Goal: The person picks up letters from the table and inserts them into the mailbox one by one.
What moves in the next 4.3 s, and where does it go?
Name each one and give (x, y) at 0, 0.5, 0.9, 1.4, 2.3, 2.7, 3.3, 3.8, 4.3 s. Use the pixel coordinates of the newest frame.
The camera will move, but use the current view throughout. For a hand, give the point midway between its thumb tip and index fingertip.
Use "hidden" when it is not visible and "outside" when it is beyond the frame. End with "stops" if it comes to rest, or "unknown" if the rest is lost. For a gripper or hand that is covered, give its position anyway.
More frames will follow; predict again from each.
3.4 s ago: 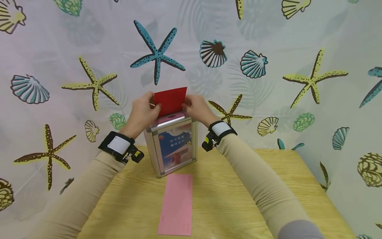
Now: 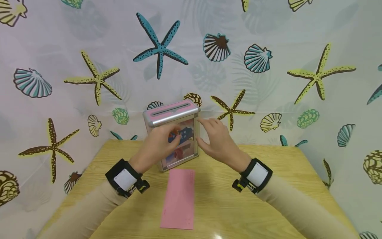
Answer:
pink envelope: (179, 197) (179, 197) (179, 197) (179, 197) (186, 199) (201, 201) (212, 198) stops
left hand: (183, 133) (187, 163) (182, 186) (170, 183) (184, 183) (195, 180) (202, 174) (201, 173) (199, 171)
right hand: (198, 128) (207, 181) (215, 198) (208, 215) (197, 221) (216, 220) (228, 214) stops

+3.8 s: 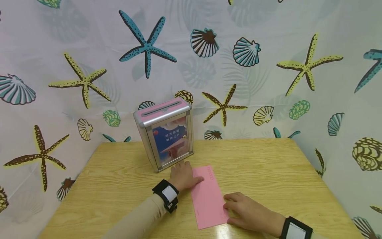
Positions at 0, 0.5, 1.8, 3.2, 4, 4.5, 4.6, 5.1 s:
pink envelope: (208, 196) (206, 197) (212, 161) (183, 85) (160, 61) (158, 79) stops
left hand: (197, 171) (194, 168) (199, 138) (178, 100) (157, 82) (152, 97) (153, 97) (149, 103)
right hand: (225, 209) (224, 209) (225, 185) (195, 109) (176, 88) (176, 98) stops

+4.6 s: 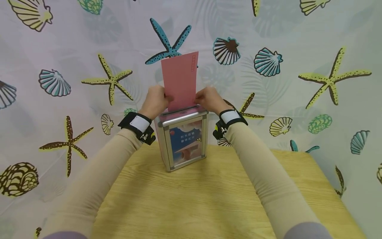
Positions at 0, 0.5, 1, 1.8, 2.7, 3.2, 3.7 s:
pink envelope: (180, 82) (182, 83) (183, 88) (183, 96) (182, 98) (183, 99) (183, 103)

